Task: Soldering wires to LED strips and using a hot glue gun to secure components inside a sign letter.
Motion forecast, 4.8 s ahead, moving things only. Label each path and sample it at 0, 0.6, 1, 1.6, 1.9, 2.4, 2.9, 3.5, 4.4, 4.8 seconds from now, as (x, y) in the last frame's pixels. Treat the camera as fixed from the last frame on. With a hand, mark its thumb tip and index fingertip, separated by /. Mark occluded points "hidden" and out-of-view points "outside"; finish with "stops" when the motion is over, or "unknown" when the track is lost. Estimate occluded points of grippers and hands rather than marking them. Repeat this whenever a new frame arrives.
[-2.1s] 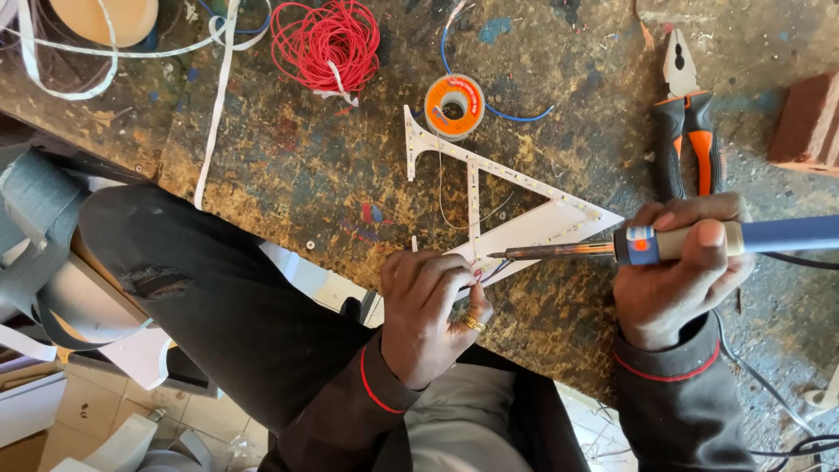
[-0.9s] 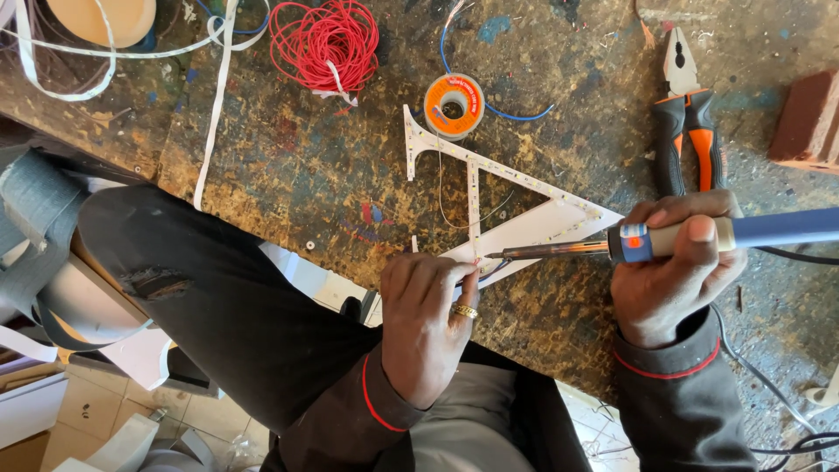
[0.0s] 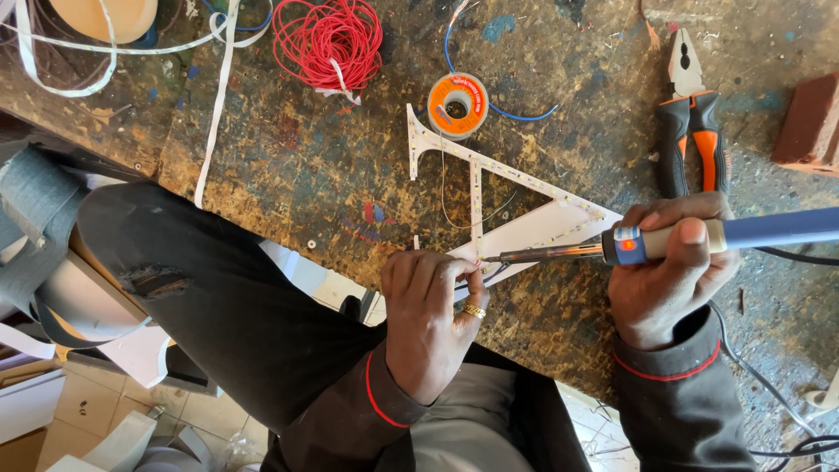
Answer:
blue-handled soldering iron: (655, 243) (655, 244) (654, 244) (655, 244) (653, 242) (657, 242) (663, 242) (673, 236) (664, 228) (666, 229)
right hand: (695, 225)/(660, 251) (700, 227)/(660, 252) (693, 226)/(657, 253) (698, 228)/(661, 253) (694, 225)/(656, 252) (699, 222)/(659, 245) (706, 223)/(665, 246) (747, 220)/(701, 236) (719, 214)/(705, 220) (734, 221)/(702, 231)

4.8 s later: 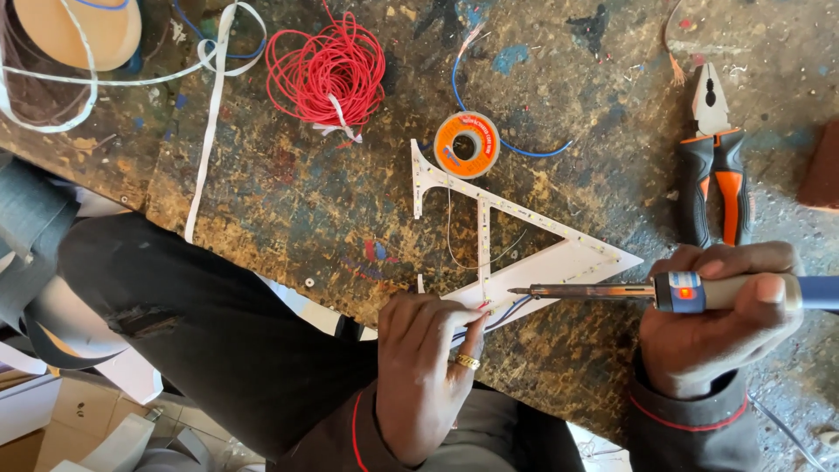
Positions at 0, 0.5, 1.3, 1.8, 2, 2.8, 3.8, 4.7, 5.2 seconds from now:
blue-handled soldering iron: (694, 292) (697, 294) outside outside outside outside stops
purple hot glue gun: hidden hidden outside outside outside outside (648, 459) (639, 458) (634, 451)
white letter A with LED strips and wires: (515, 254) (518, 255) (503, 291) (495, 264) (507, 275) (481, 312) (490, 272) (499, 261) (496, 261)
left hand: (486, 319)/(477, 316) (478, 339)/(473, 323) (475, 398)/(449, 365) (443, 372)/(428, 338) (443, 378)/(422, 350) (446, 416)/(424, 387) (455, 371)/(452, 370) (461, 366)/(459, 362) (461, 364)/(458, 361)
right hand: (768, 284)/(728, 285) (772, 289)/(724, 287) outside outside outside outside outside/(624, 431) outside/(613, 424) (637, 469)/(625, 405)

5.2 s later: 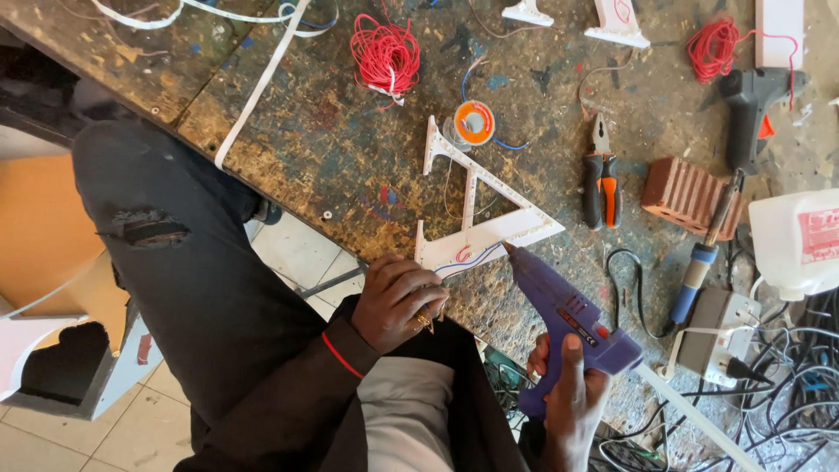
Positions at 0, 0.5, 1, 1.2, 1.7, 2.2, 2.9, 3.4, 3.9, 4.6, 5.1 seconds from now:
purple hot glue gun: (573, 323) (575, 325) (588, 336) (570, 334) (566, 334) (556, 335) (551, 332) (553, 333) (567, 326) (554, 320) (554, 324)
left hand: (443, 297)/(445, 289) (444, 296)/(443, 292) (457, 314)/(446, 311) (462, 296)/(442, 267) (437, 307)/(467, 294) (449, 309)/(462, 302) (445, 313)/(462, 300) (466, 335)/(462, 301) (461, 289)/(459, 264) (436, 293)/(466, 262) (452, 284)/(462, 263)
right hand: (574, 336)/(559, 314) (577, 339)/(563, 314) (583, 352)/(575, 328) (563, 354)/(548, 326) (570, 351)/(554, 332) (558, 349)/(539, 339) (553, 344)/(537, 338) (554, 344)/(537, 340) (571, 341)/(545, 326) (557, 333)/(545, 323) (555, 333)/(532, 329)

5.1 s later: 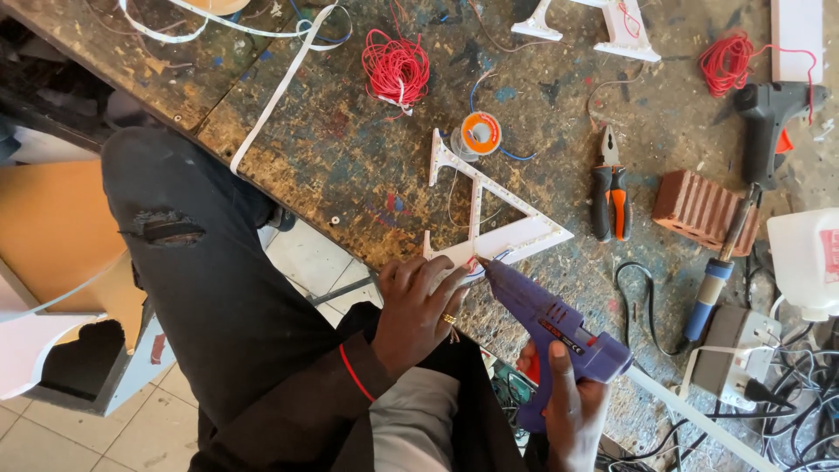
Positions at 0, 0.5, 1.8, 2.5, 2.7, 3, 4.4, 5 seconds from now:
purple hot glue gun: (557, 334) (558, 335) (608, 332) (596, 323) (598, 330) (604, 340) (533, 349) (531, 353)
left hand: (456, 292)/(466, 271) (459, 293)/(466, 273) (458, 294)/(462, 274) (455, 298)/(449, 279) (455, 298)/(449, 279) (457, 295)/(444, 290) (443, 305)/(429, 303) (436, 307)/(431, 298)
right hand: (558, 344)/(536, 340) (556, 345)/(539, 340) (610, 351)/(595, 325) (597, 335)/(587, 318) (599, 341)/(585, 327) (605, 347)/(586, 338) (533, 364)/(510, 365) (531, 367)/(504, 392)

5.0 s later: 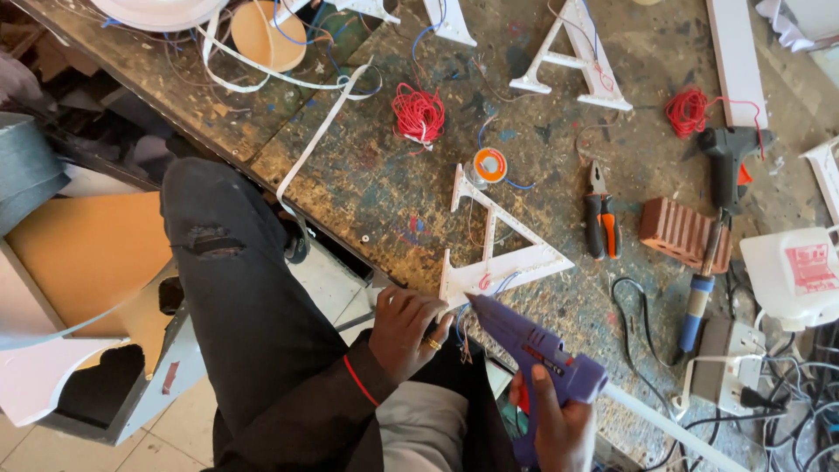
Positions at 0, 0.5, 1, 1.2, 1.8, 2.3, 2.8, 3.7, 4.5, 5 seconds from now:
purple hot glue gun: (539, 354) (524, 347) (572, 343) (601, 344) (569, 343) (633, 344) (606, 335) (564, 307) (563, 323) (532, 317)
white letter A with LED strips and wires: (498, 249) (498, 251) (502, 254) (504, 253) (506, 259) (520, 277) stops
orange spool of solder wire: (488, 167) (488, 167) (488, 167) (488, 167) (488, 167) (488, 167) (488, 167) (480, 131) stops
left hand: (451, 315)/(447, 305) (450, 316)/(434, 319) (454, 321)/(443, 321) (463, 331)/(447, 325) (476, 347)/(467, 335) (538, 418)/(506, 401) (467, 256)/(469, 247) (452, 201)/(458, 208) (443, 210)/(450, 224) (451, 239)/(466, 221)
right hand: (539, 365)/(516, 392) (523, 357)/(503, 376) (573, 362)/(567, 342) (608, 364)/(613, 328) (569, 356)/(555, 353) (648, 365)/(632, 344) (613, 347)/(586, 338) (564, 317)/(551, 316) (562, 341)/(571, 318) (533, 331)/(517, 333)

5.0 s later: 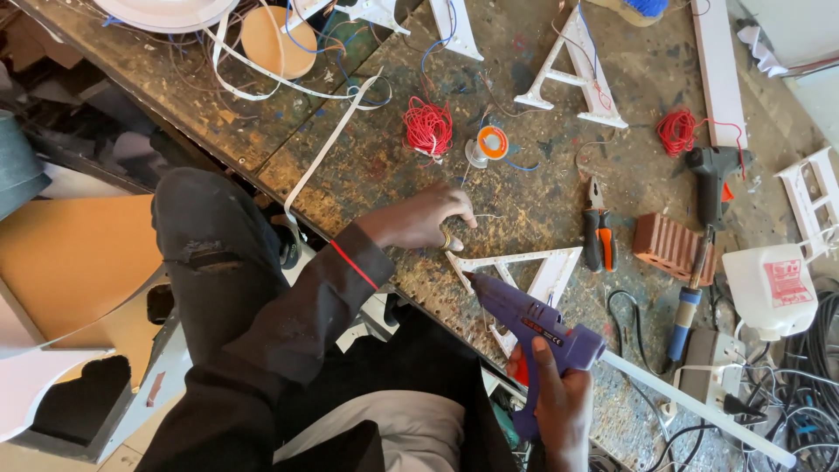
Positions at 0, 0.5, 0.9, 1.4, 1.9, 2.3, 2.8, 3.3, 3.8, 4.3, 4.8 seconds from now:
purple hot glue gun: (537, 328) (542, 323) (537, 333) (627, 329) (600, 318) (601, 320) (569, 318) (589, 323) (536, 327) (533, 331) (594, 332)
left hand: (457, 250)/(471, 231) (428, 230)/(471, 230) (434, 239)/(471, 230) (446, 253)/(471, 230) (444, 252)/(473, 230) (444, 251)/(471, 230) (447, 252)/(469, 230) (449, 254)/(471, 230) (445, 249)/(468, 229) (450, 254)/(470, 230) (453, 255)/(471, 230)
right hand: (539, 342)/(522, 344) (541, 333)/(521, 348) (537, 346)/(526, 343) (629, 336)/(602, 338) (600, 326)/(582, 325) (602, 328)/(582, 323) (571, 331)/(554, 331) (585, 331)/(575, 326) (538, 338)/(526, 334) (535, 342)/(524, 334) (600, 347)/(597, 327)

